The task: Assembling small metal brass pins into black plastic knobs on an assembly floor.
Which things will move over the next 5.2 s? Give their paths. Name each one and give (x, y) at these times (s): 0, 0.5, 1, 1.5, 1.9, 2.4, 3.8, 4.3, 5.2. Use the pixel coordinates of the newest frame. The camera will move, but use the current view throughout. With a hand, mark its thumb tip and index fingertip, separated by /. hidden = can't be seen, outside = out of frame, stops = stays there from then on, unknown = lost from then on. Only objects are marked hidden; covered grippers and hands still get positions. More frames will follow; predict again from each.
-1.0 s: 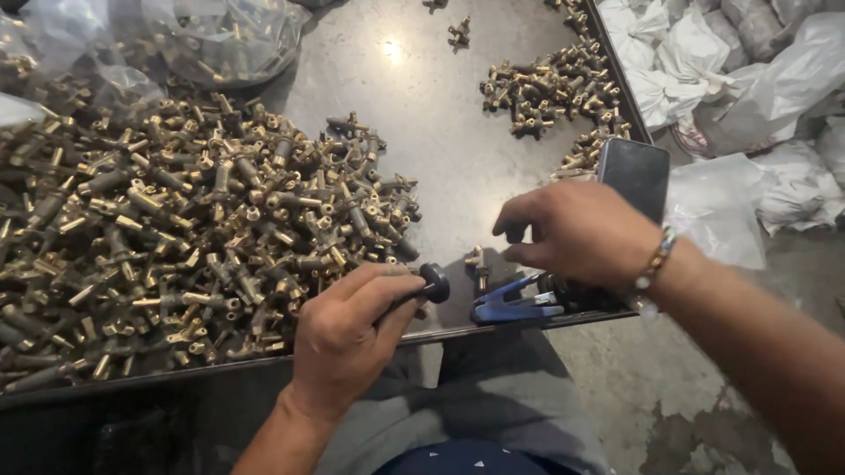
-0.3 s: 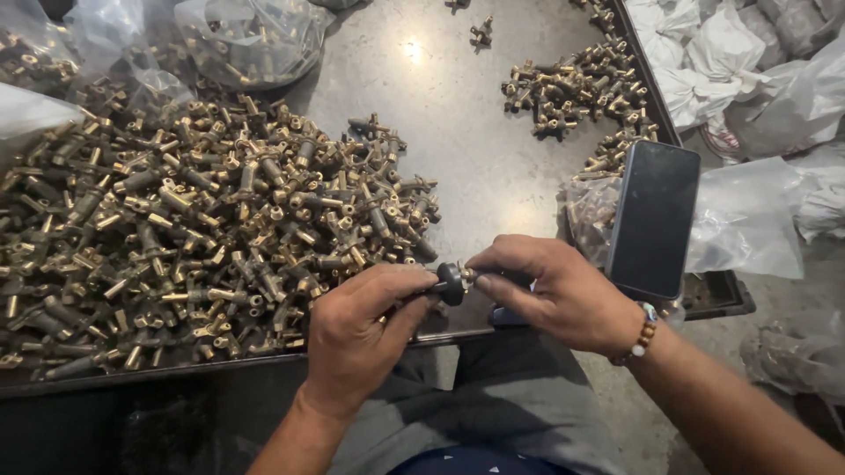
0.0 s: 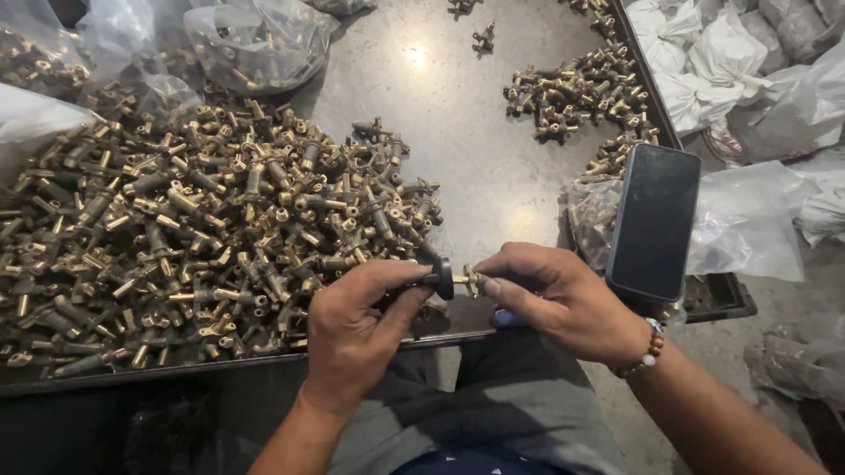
black plastic knob: (442, 280) (443, 284) (448, 280) (440, 279) (446, 261) (445, 248) (442, 238) (363, 195) (295, 156)
bunch of small brass fittings: (568, 94) (568, 94) (568, 94) (568, 94) (568, 94) (563, 73) (518, 185) (545, 190) (545, 190)
large heap of brass fittings: (222, 227) (222, 227) (222, 227) (222, 227) (222, 227) (222, 227) (222, 227) (222, 227) (160, 208)
left hand: (424, 290)/(422, 269) (423, 287)/(429, 272) (429, 296)/(429, 275) (431, 300)/(431, 282) (423, 284)/(426, 259) (431, 267)/(426, 249) (430, 261)/(424, 240) (346, 214)/(335, 198) (280, 169)/(273, 152)
right hand: (491, 290)/(479, 285) (485, 298)/(466, 271) (483, 288)/(478, 270) (493, 264)/(483, 280) (445, 100)/(484, 26) outside (487, 165)/(491, 149) (475, 92)/(477, 90) (320, 128)/(328, 134)

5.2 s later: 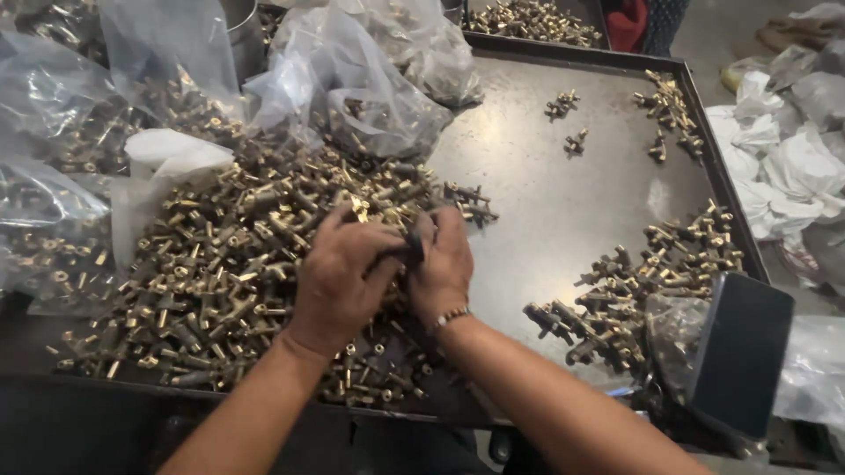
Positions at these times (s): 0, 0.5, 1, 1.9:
black plastic knob: (412, 249) (518, 363) (497, 358) (550, 332)
large heap of brass fittings: (277, 264) (295, 264) stops
left hand: (397, 258)/(396, 245) (493, 367)/(489, 346) (481, 370)/(478, 361) (534, 340)/(532, 322)
right hand: (424, 220)/(428, 225) (550, 222)/(536, 238) (564, 320)/(557, 306) (595, 325)/(577, 313)

